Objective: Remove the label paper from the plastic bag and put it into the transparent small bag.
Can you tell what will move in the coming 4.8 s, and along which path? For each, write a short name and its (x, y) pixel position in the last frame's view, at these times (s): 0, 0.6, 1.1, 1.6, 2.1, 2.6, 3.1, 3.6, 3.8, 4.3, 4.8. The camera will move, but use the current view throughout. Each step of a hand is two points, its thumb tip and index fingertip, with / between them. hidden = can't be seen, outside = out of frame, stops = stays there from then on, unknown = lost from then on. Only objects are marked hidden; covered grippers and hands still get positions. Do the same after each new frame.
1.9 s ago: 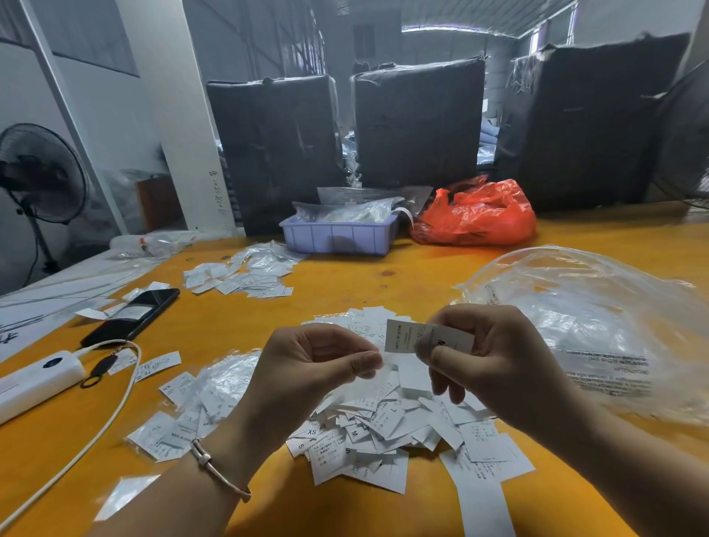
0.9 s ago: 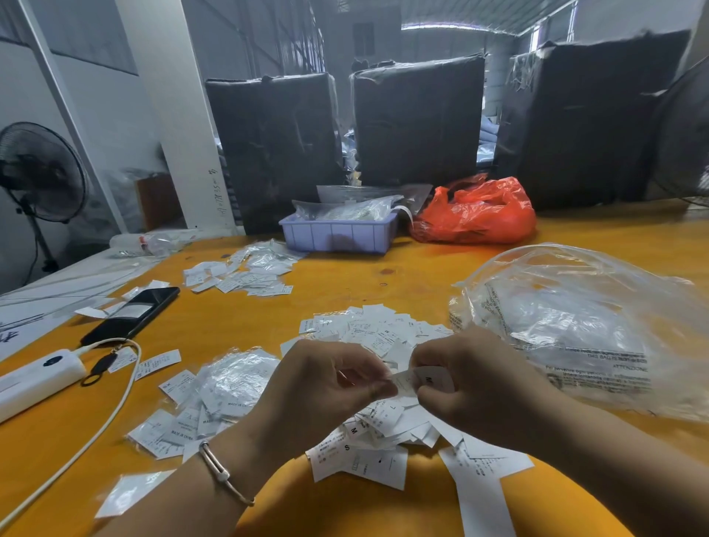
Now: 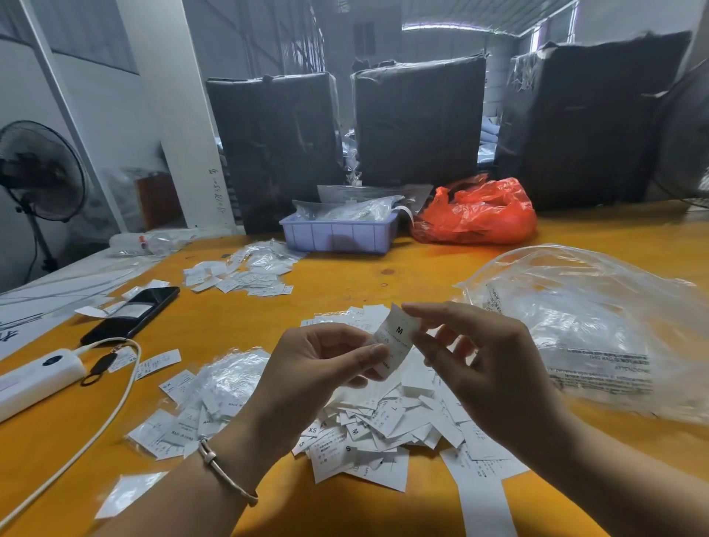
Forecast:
white paper label marked M: (393, 340) (365, 383) (371, 388) (387, 391) (319, 369) hidden hidden hidden hidden hidden hidden
small transparent bag: (387, 349) (365, 378) (372, 384) (387, 386) (318, 365) (260, 377) hidden hidden hidden hidden hidden
white paper label marked XS: hidden hidden hidden hidden (415, 369) (415, 369) (415, 369) (415, 369) (415, 369) (414, 356) (426, 321)
small transparent bag: hidden hidden hidden hidden hidden hidden hidden (394, 360) (364, 332) (354, 323) (365, 342)
left hand: (384, 350)/(388, 350) (389, 355)/(389, 355) (392, 363)/(390, 363) (386, 369)/(395, 341) (304, 330)/(313, 334) (252, 345)/(260, 350) (311, 330)/(315, 322) (399, 370)/(395, 369) (365, 340)/(359, 352) (356, 343)/(351, 340) (363, 357)/(365, 341)
right hand: (416, 336)/(403, 304) (391, 357)/(385, 350) (398, 362)/(394, 352) (405, 349)/(401, 339) (463, 301)/(458, 298) (519, 327)/(523, 324) (520, 291)/(523, 297) (396, 352)/(381, 352) (417, 332)/(416, 324) (420, 341)/(416, 340) (434, 341)/(435, 313)

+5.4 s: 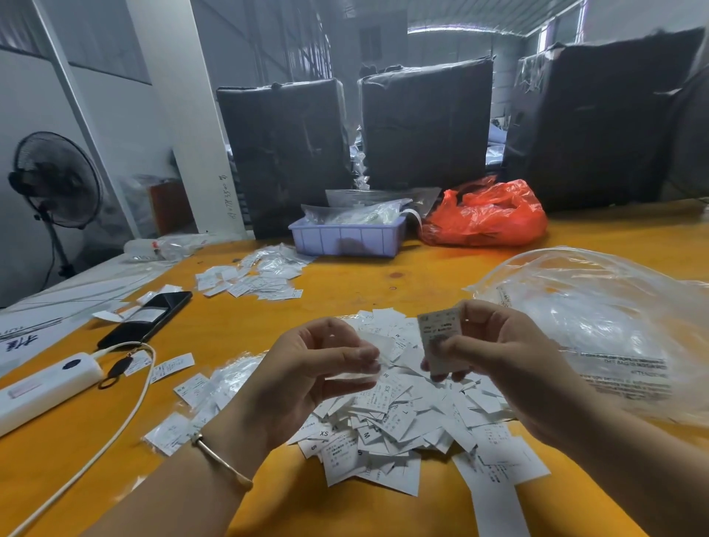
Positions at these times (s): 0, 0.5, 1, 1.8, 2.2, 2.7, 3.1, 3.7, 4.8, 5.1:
white paper label marked XS: (442, 340) (425, 343) (429, 343) (412, 341) (434, 315) (437, 313) (433, 330) (420, 373) (252, 374) hidden
small transparent bag: (374, 345) (372, 342) (375, 343) (394, 363) (395, 355) (389, 353) (390, 358) (405, 386) (256, 374) hidden
left hand: (376, 360)/(364, 349) (370, 346)/(365, 335) (366, 343)/(366, 332) (401, 367)/(385, 368) (397, 365)/(401, 364) (400, 377)/(396, 369) (401, 376)/(397, 369) (411, 392)/(412, 394) (270, 343)/(268, 356) (281, 375)/(272, 366)
right hand: (437, 349)/(430, 342) (425, 338)/(428, 350) (428, 339)/(436, 360) (402, 360)/(407, 374) (431, 334)/(421, 335) (438, 326)/(436, 296) (442, 339)/(434, 326) (426, 367)/(418, 353) (522, 316)/(533, 297) (546, 326)/(542, 325)

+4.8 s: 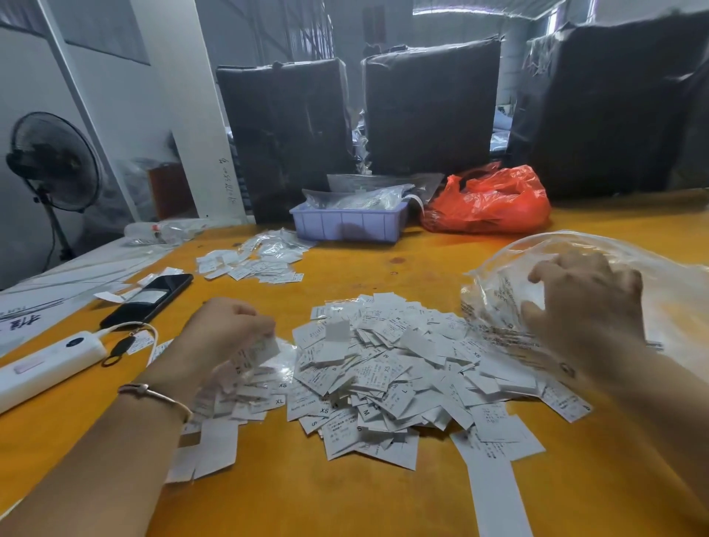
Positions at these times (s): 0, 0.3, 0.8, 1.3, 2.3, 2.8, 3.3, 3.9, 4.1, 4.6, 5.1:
white printed paper label: hidden hidden hidden hidden hidden hidden hidden hidden hidden (371, 397) (406, 331)
small transparent bag: hidden hidden hidden hidden (396, 344) (352, 320) (365, 334) (360, 322) (360, 321) (362, 325) (358, 327)
left hand: (270, 324)/(268, 336) (281, 356)/(272, 347) (326, 323)/(322, 308) (347, 339)/(350, 329) (381, 342)/(381, 349) (352, 327)/(339, 300) (350, 336)/(362, 315) (339, 307)/(345, 310) (339, 309)/(345, 310) (356, 327)/(351, 306) (357, 325)/(357, 320)
right hand: (521, 299)/(533, 280) (545, 310)/(542, 309) (553, 287)/(555, 292) (533, 293)/(528, 299) (433, 324)/(436, 311) (389, 385)/(365, 345) (384, 376)/(384, 377) (372, 406)/(375, 398) (377, 396)/(352, 372) (359, 405)/(356, 375) (403, 346)/(403, 310)

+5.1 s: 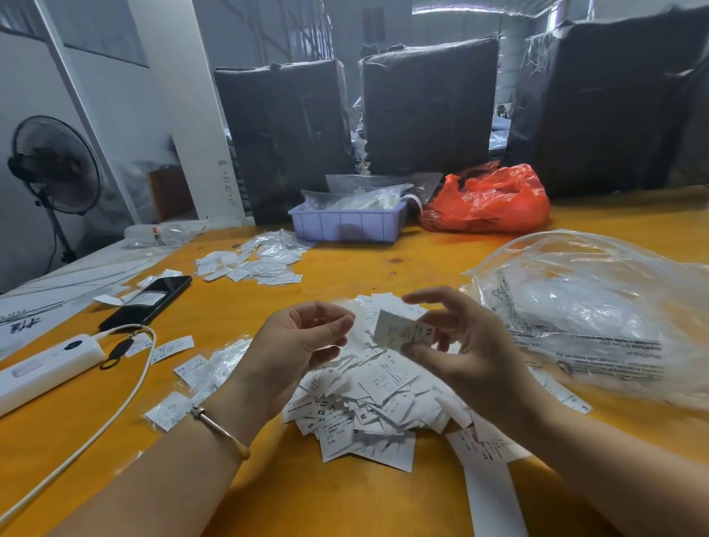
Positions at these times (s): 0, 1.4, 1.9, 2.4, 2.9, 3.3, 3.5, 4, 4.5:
white printed paper label: (402, 332) (404, 357) (408, 327) (443, 413) (445, 426) (425, 336) (443, 301) (414, 314) (403, 343)
small transparent bag: (354, 329) (393, 355) (392, 364) (375, 342) (374, 366) (376, 342) (378, 329) (378, 341) (384, 355)
left hand: (353, 326)/(354, 322) (397, 376)/(397, 358) (397, 372)/(394, 375) (383, 337)/(375, 343) (384, 361)/(374, 364) (378, 343)/(378, 340) (380, 341)/(376, 338) (390, 358)/(382, 352) (397, 365)/(393, 360)
right hand: (399, 347)/(399, 311) (395, 364)/(399, 366) (420, 330)/(410, 318) (429, 334)/(437, 318) (425, 455)/(428, 382) (445, 336)/(433, 322) (458, 302)/(443, 300) (419, 322)/(422, 259) (419, 340)/(420, 333)

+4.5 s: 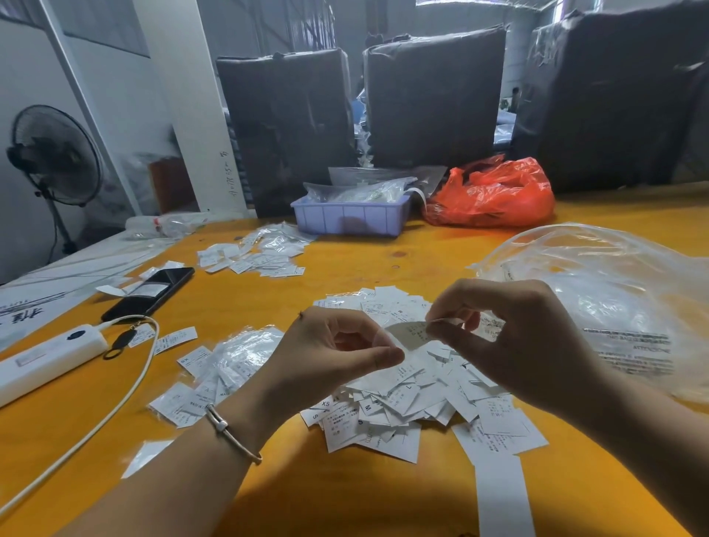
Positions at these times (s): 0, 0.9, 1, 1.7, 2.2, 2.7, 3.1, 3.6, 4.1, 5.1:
white printed paper label: (410, 334) (399, 310) (405, 319) (377, 359) (291, 338) hidden hidden hidden hidden hidden
small transparent bag: (391, 347) (393, 320) (400, 326) (379, 354) (290, 336) hidden hidden hidden hidden hidden
white paper label marked S: hidden hidden hidden hidden hidden (389, 389) (393, 335) (387, 343) (385, 346) (387, 351)
left hand: (404, 356)/(400, 352) (396, 326)/(390, 334) (403, 334)/(399, 339) (392, 333)/(393, 329) (295, 308)/(297, 322) (290, 323)/(294, 318) (397, 324)/(396, 349) (380, 346)/(384, 340) (383, 347)/(390, 342) (387, 348)/(393, 347)
right hand: (426, 331)/(427, 324) (423, 307)/(412, 257) (423, 314)/(406, 273) (398, 353)/(381, 322) (389, 385)/(376, 343) (386, 367)/(373, 365) (404, 330)/(393, 319) (524, 295)/(539, 279) (566, 302)/(559, 309) (529, 289)/(542, 292)

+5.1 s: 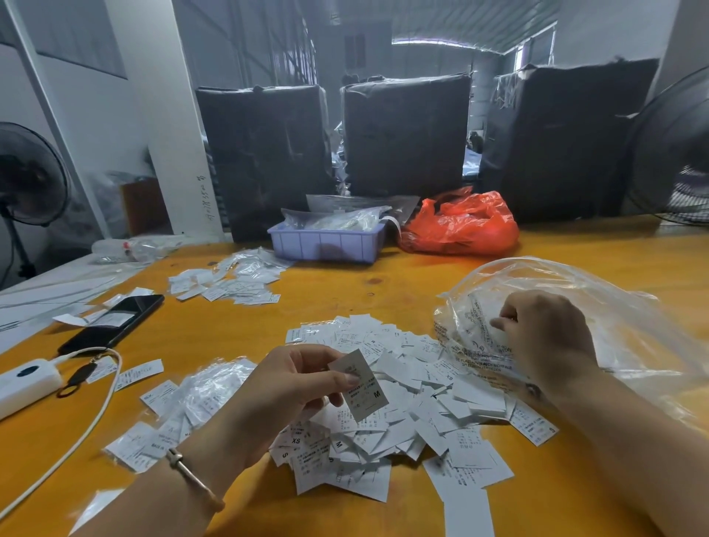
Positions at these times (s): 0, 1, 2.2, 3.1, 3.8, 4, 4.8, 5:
white paper label marked S: (358, 384) (362, 369) (343, 354) (429, 326) (399, 366) (398, 361) (405, 327) (405, 332)
small transparent bag: hidden (384, 348) hidden (362, 351) (369, 356) (373, 352) (362, 348) (360, 344)
left hand: (358, 382)/(364, 380) (359, 371)/(366, 366) (340, 357)/(344, 346) (345, 356)/(351, 339) (363, 367)/(363, 331) (371, 362)/(366, 341) (358, 350)/(358, 353) (355, 348)/(356, 356)
right hand: (494, 318)/(506, 321) (398, 372)/(395, 339) (508, 319)/(509, 312) (425, 338)/(410, 305) (382, 375)/(381, 385) (389, 362)/(387, 372) (403, 352)/(405, 299) (413, 341)/(406, 330)

